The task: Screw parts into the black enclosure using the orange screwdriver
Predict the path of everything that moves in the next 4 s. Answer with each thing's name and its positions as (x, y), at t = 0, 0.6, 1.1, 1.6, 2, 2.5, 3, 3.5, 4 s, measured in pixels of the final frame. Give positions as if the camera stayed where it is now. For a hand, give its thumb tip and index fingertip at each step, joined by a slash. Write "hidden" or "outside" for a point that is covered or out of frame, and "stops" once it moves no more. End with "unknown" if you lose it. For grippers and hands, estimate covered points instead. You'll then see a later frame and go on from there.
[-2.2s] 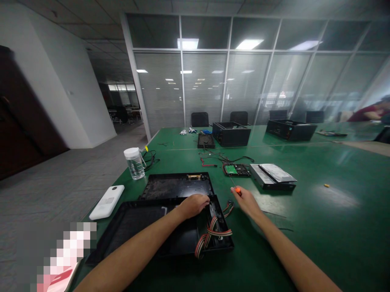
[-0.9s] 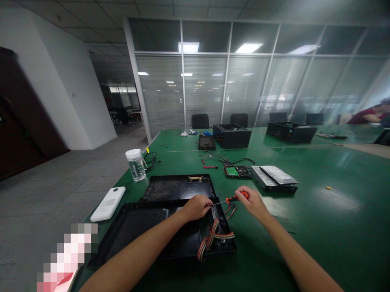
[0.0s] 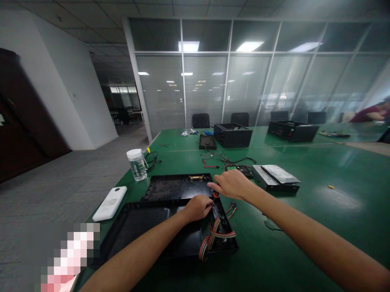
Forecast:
orange and black screwdriver: (216, 196) (218, 196) (246, 173) (247, 205) (252, 280) (257, 272) (246, 229) (240, 204) (237, 200)
black enclosure panel with ribbon cable: (169, 230) (169, 231) (169, 230) (169, 230) (169, 233) (176, 238) (172, 189) stops
black enclosure cover with gold strip: (180, 188) (180, 188) (180, 188) (180, 188) (181, 189) (177, 188) (174, 231) stops
left hand: (211, 208)/(212, 208) (211, 208)/(213, 208) (210, 205)/(212, 206) (194, 221)/(194, 212) (192, 200)/(188, 201) (187, 203)/(188, 199) (183, 274)/(185, 268) (199, 256)/(196, 243) (210, 212)/(209, 213)
right hand: (213, 185)/(220, 184) (218, 190)/(221, 185) (254, 181)/(250, 183) (236, 204)/(232, 210) (239, 264)/(236, 259) (247, 259)/(246, 259) (218, 201)/(211, 196) (235, 201)/(232, 198) (230, 199)/(231, 209)

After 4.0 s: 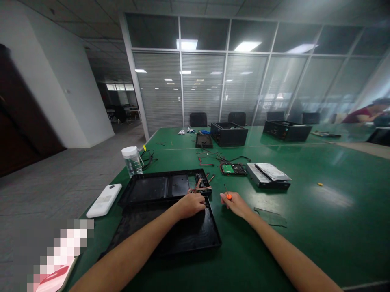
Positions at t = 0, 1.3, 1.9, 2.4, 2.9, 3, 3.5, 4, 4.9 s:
orange and black screwdriver: (229, 196) (237, 188) (231, 198) (222, 198) (221, 198) (219, 197) (210, 192) (210, 192) (235, 167)
left hand: (203, 208)/(202, 209) (206, 206)/(205, 208) (204, 206)/(209, 198) (204, 207)/(209, 198) (204, 207)/(208, 199) (204, 207)/(208, 199) (205, 207)/(207, 203) (205, 207)/(208, 201) (208, 214)/(211, 203)
right hand: (222, 195)/(223, 205) (231, 188)/(235, 197) (238, 186)/(239, 190) (230, 191)/(231, 193) (229, 191)/(229, 193) (226, 192)/(228, 193) (206, 182)/(214, 182) (209, 180)/(217, 186) (235, 180)/(232, 179)

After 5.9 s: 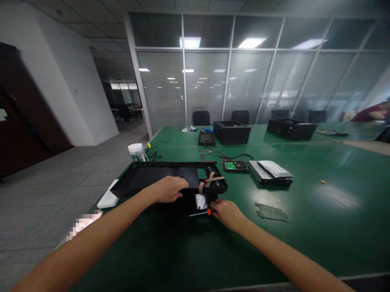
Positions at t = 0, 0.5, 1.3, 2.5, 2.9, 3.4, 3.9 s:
orange and black screwdriver: (208, 212) (215, 204) (224, 194) (219, 196) (234, 184) (235, 179) (235, 189)
black enclosure panel with ribbon cable: (171, 178) (171, 211) (172, 215) (166, 221) stops
black enclosure cover with gold strip: (174, 202) (180, 177) (178, 180) stops
left hand: (181, 195)/(184, 192) (178, 239)/(183, 236) (180, 194)/(178, 190) (206, 198)/(205, 200) (206, 195)/(208, 196) stops
right hand: (215, 213)/(213, 209) (222, 190)/(216, 179) (222, 195)/(221, 198) (219, 198)/(223, 202) (231, 185)/(232, 191) (231, 184)/(232, 184) (243, 176)/(241, 180)

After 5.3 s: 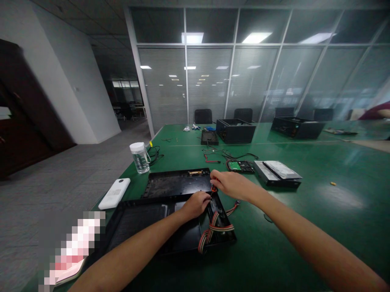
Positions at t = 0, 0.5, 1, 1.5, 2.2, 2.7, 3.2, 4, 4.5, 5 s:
orange and black screwdriver: (214, 190) (213, 188) (216, 188) (247, 170) (242, 268) (232, 235) (234, 214) (236, 191) (235, 189) (240, 178)
black enclosure panel with ribbon cable: (168, 225) (167, 225) (168, 225) (167, 224) (172, 227) (173, 217) (171, 181) stops
black enclosure cover with gold strip: (180, 183) (180, 183) (180, 183) (180, 183) (182, 183) (182, 178) (166, 221) (172, 223) stops
left hand: (209, 202)/(211, 201) (209, 202)/(211, 202) (208, 203)/(212, 202) (207, 196)/(206, 198) (191, 192)/(190, 184) (182, 193)/(183, 189) (168, 258)/(171, 257) (202, 207)/(201, 208) (211, 201)/(211, 204) (211, 204)/(210, 206)
right hand: (213, 181)/(214, 179) (210, 179)/(215, 176) (214, 176)/(219, 178) (244, 181)/(243, 178) (245, 262)/(234, 250) (238, 233)/(232, 229) (218, 195)/(208, 186) (236, 190)/(231, 188) (232, 190)/(229, 188) (243, 183)/(242, 180)

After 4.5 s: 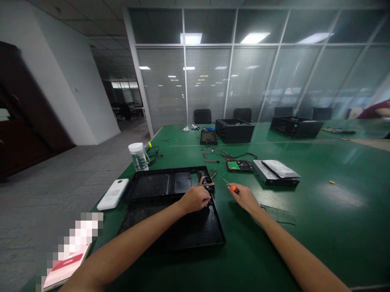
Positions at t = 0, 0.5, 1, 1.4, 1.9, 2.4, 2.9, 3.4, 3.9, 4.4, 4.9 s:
orange and black screwdriver: (233, 188) (237, 177) (227, 191) (226, 194) (225, 194) (226, 194) (223, 194) (216, 190) (211, 189) (214, 189) (247, 169)
left hand: (209, 201)/(208, 203) (209, 203)/(208, 206) (208, 204)/(210, 201) (208, 204)/(209, 201) (208, 204)/(209, 201) (208, 204)/(209, 201) (208, 204)/(209, 201) (208, 204)/(209, 201) (207, 205)/(209, 200) (207, 204)/(209, 201) (210, 209)/(212, 209)
right hand: (230, 190)/(227, 187) (241, 183)/(240, 179) (242, 183)/(241, 184) (238, 185)/(237, 186) (237, 186)/(236, 187) (237, 186)/(237, 186) (234, 187)/(234, 189) (221, 183)/(220, 181) (208, 178)/(213, 178) (214, 176)/(219, 180) (245, 173)/(244, 176)

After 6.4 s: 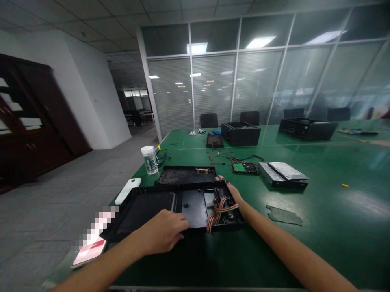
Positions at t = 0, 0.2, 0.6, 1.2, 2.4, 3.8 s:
orange and black screwdriver: hidden (232, 186) (230, 184) (223, 189) stops
left hand: (181, 236)/(183, 233) (181, 243)/(185, 239) (190, 207)/(188, 196) (191, 199)/(198, 190) (211, 196)/(212, 197) (211, 198)/(213, 197)
right hand: (221, 190)/(214, 185) (240, 187)/(235, 180) (227, 187)/(228, 191) (222, 192)/(226, 198) (224, 188)/(227, 193) (232, 182)/(233, 184)

